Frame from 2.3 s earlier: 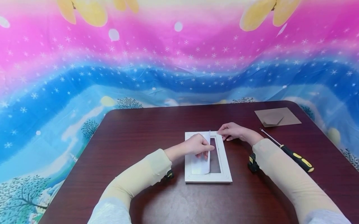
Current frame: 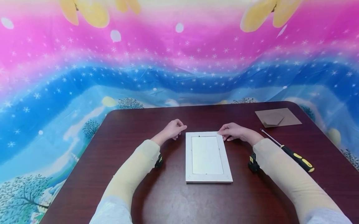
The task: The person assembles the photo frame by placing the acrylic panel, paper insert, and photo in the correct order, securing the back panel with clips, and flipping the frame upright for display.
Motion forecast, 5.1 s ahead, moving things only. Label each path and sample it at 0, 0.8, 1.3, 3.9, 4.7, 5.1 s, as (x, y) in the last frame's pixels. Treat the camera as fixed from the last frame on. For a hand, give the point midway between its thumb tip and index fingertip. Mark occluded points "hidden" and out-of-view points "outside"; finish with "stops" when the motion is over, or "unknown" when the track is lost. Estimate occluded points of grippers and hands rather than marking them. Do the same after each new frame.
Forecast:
left hand: (187, 127) (192, 135) stops
right hand: (221, 134) (220, 133) (220, 131) (273, 123) (277, 122) (279, 120)

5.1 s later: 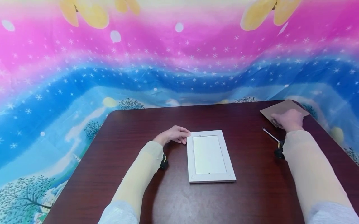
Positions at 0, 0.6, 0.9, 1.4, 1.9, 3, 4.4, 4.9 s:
brown frame back panel with stand: (284, 113) (283, 107) (279, 105) (270, 105) (252, 111) (223, 132) (211, 154) (210, 154)
right hand: (280, 119) (284, 111) (282, 113) (274, 114) (260, 116) (233, 138) (220, 158) (219, 158)

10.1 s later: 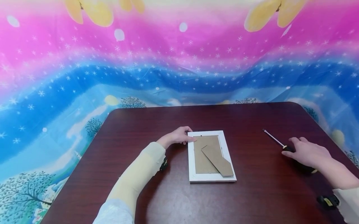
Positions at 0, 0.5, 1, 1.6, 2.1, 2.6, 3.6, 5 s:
black and yellow screwdriver: (292, 151) (289, 150) (287, 150) (271, 140) (258, 146) (255, 155) (256, 166) (257, 166)

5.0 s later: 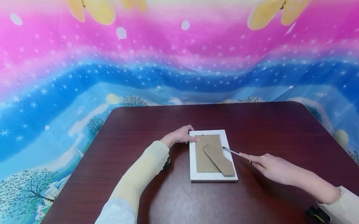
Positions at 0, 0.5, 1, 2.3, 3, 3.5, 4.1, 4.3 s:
black and yellow screwdriver: (259, 166) (256, 165) (254, 164) (257, 163) (257, 160) (254, 148) (245, 138) (241, 139)
right hand: (247, 160) (244, 161) (243, 159) (246, 159) (246, 157) (245, 146) (235, 136) (233, 137)

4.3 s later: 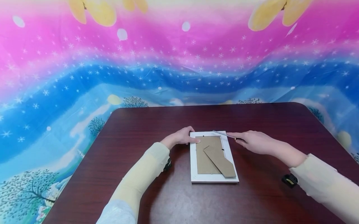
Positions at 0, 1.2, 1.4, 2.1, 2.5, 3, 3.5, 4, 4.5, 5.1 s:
black and yellow screwdriver: (242, 141) (233, 140) (234, 140) (234, 142) (233, 149) (234, 142) (234, 141) (234, 143) stops
right hand: (234, 139) (225, 142) (225, 142) (226, 145) (226, 149) (227, 142) (226, 143) stops

